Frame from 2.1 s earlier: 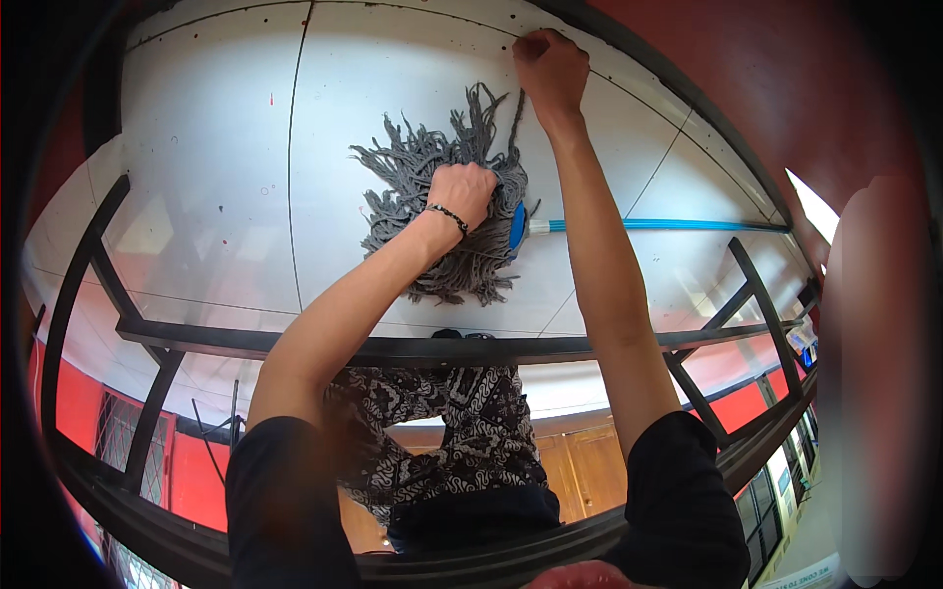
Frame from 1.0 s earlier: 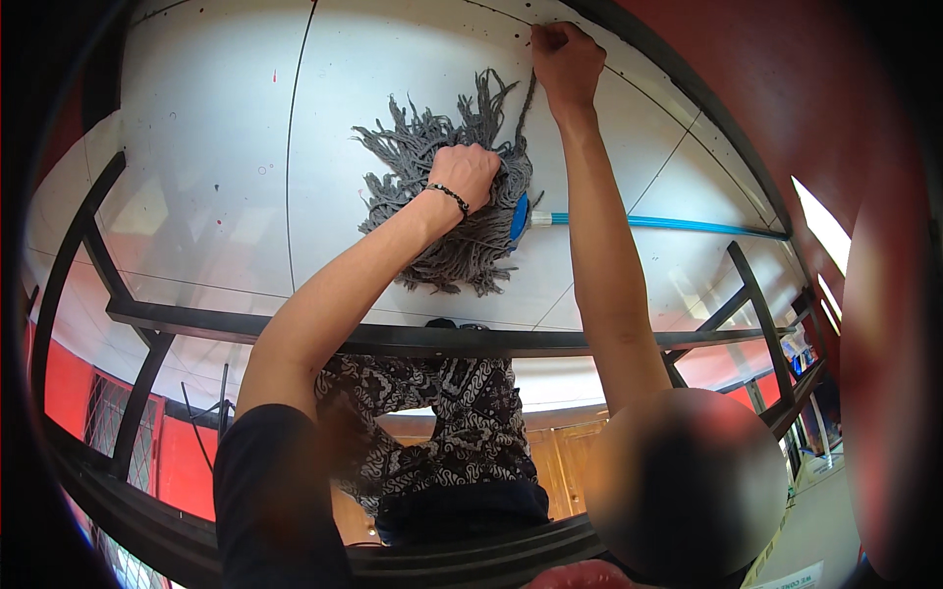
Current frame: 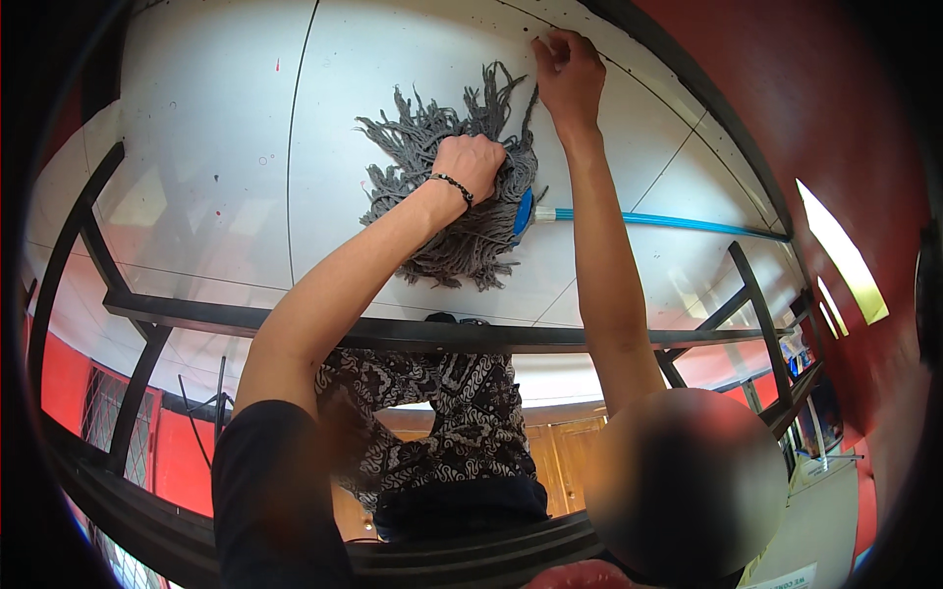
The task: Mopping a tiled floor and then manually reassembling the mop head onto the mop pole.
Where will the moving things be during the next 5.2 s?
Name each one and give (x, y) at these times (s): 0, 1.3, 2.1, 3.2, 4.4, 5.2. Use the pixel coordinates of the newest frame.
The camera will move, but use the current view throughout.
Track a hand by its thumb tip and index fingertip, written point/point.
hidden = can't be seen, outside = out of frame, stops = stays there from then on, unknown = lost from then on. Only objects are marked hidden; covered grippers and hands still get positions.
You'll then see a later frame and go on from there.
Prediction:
right hand: (541, 41)/(548, 46) (502, 27)/(504, 27) (483, 33)/(485, 33) (513, 21)/(516, 19) (488, 20)/(491, 18) (477, 19)/(477, 19)

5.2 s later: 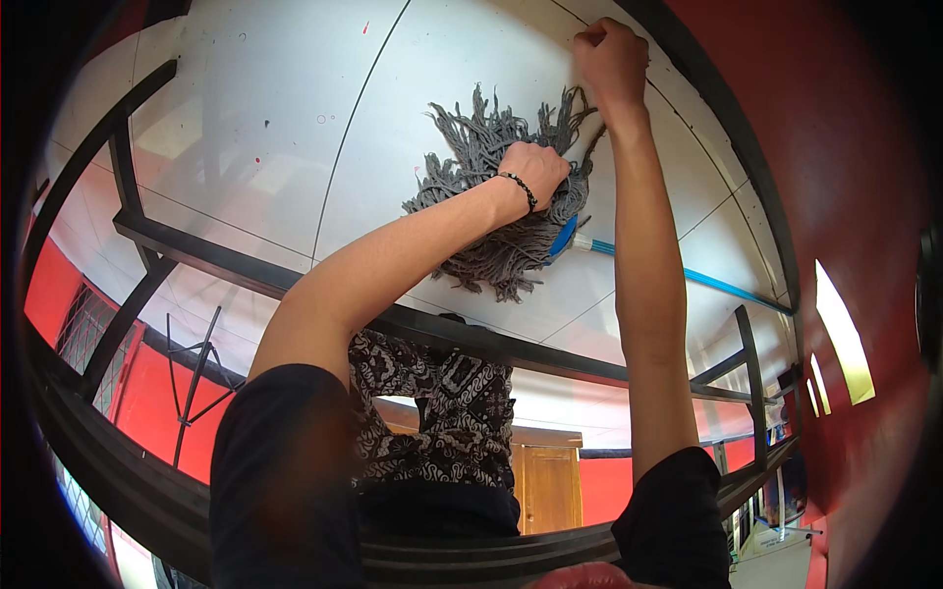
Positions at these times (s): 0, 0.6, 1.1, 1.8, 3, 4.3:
grey string mop with blue handle: (529, 228) (528, 229) (529, 227) (530, 226) (522, 210) (522, 210)
left hand: (539, 186)/(544, 178) (539, 186)/(548, 174) (538, 188)/(546, 175) (541, 190)/(546, 177) (543, 44)/(537, 42) outside
right hand: (568, 42)/(567, 42) (533, 78)/(541, 81) (543, 81)/(547, 84) outside (572, 3)/(572, 9) outside/(569, 7)

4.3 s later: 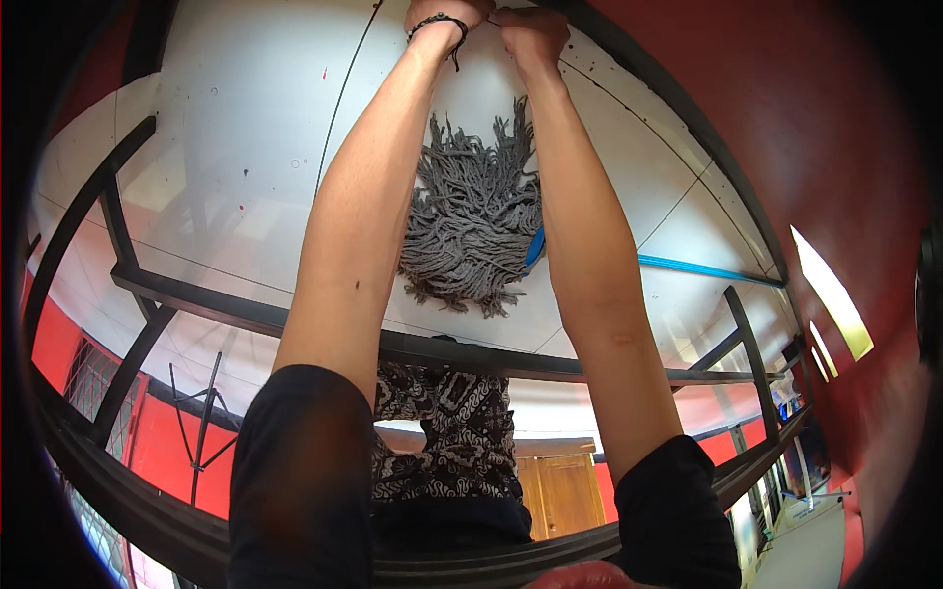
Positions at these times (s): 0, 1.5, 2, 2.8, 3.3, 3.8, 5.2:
left hand: (488, 1)/(471, 7) (477, 31)/(468, 33) (479, 31)/(469, 32) (479, 32)/(470, 30) (479, 33)/(468, 32) (480, 34)/(469, 33) (518, 78)/(513, 71)
right hand: (500, 14)/(508, 24) (509, 19)/(515, 23) (500, 11)/(506, 16) (502, 6)/(511, 11) (504, 14)/(515, 22) (503, 12)/(517, 20) (517, 74)/(533, 67)

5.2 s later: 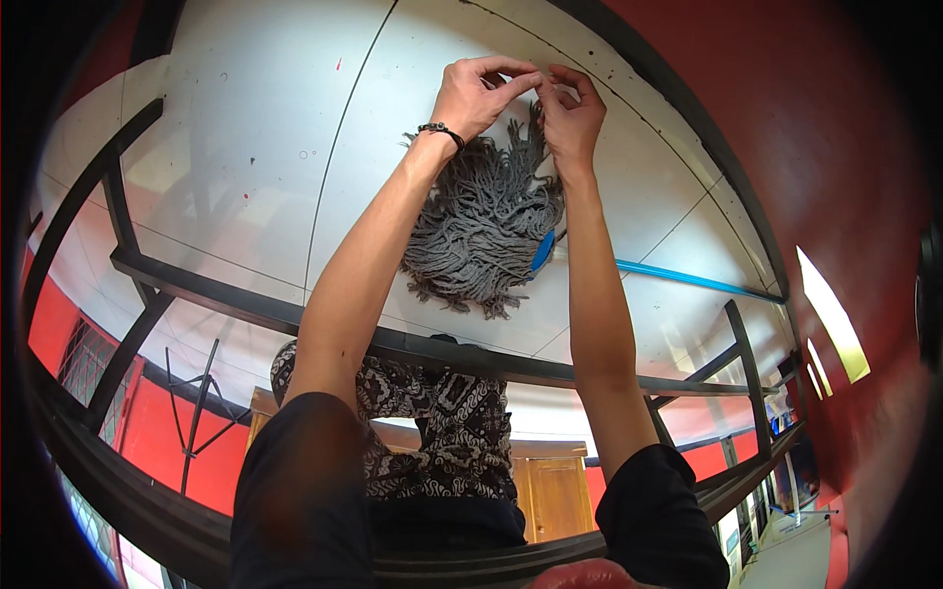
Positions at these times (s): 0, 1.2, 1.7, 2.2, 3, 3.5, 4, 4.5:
left hand: (537, 82)/(532, 74) outside outside outside outside outside (358, 22)/(354, 19) (342, 62)/(339, 55)
right hand: (536, 77)/(552, 71) (512, 94)/(517, 94) (512, 86)/(519, 90) stops

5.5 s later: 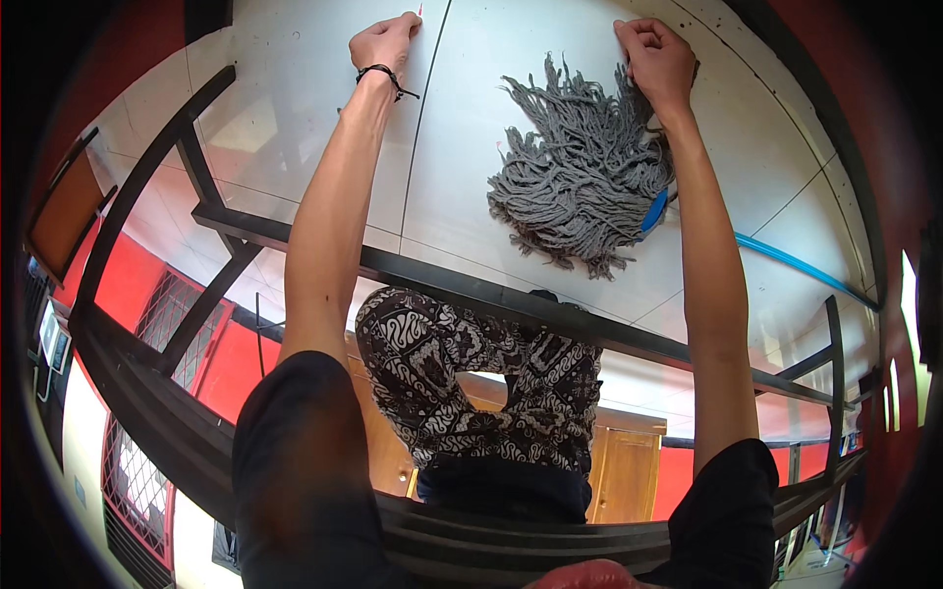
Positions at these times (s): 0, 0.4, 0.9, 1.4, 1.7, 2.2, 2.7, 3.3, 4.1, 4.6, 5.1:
grey string mop with blue handle: (601, 183) (601, 183) (595, 180) (514, 108) (528, 117) (516, 115) (517, 106) (518, 108) (519, 96) stops
left hand: (415, 20)/(410, 29) (414, 16)/(410, 26) (531, 137)/(529, 127) (417, 15)/(412, 12) (435, 54)/(432, 50) (417, 9)/(413, 9) outside outside outside outside outside
right hand: (616, 25)/(621, 33) (617, 25)/(620, 33) (589, 134)/(580, 119) (441, 20)/(437, 14) (462, 42)/(456, 37) (439, 3)/outside outside (466, 39)/(456, 15) (547, 54)/(567, 27) (551, 62)/(571, 36) (551, 60)/(571, 35)

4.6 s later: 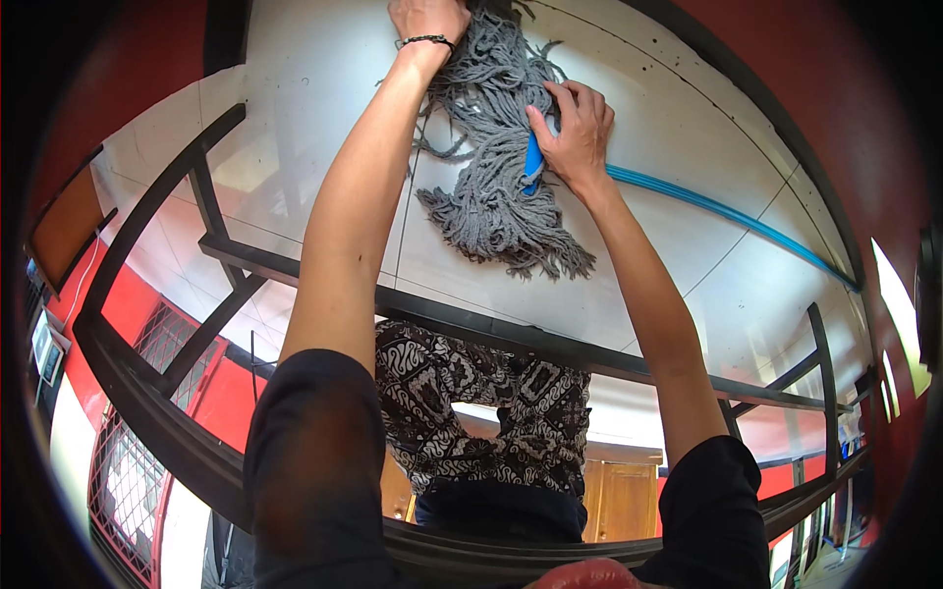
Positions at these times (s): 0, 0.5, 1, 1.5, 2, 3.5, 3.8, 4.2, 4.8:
grey string mop with blue handle: (508, 147) (507, 147) (506, 145) (507, 145) (507, 144) (548, 187) (621, 232) (586, 172) (570, 167)
left hand: outside (445, 2)/outside outside (448, 2)/(445, 0) (447, 0)/outside (534, 158)/(541, 153) (659, 201)/(661, 199) (550, 47)/(557, 40) (552, 87)/(564, 69)
right hand: (531, 112)/(547, 87) (531, 111)/(548, 87) (530, 108)/(549, 85) (529, 106)/(548, 85) (531, 105)/(549, 85) (581, 177)/(591, 168) (660, 232)/(672, 219) (591, 84)/(594, 77) (588, 99)/(579, 86)

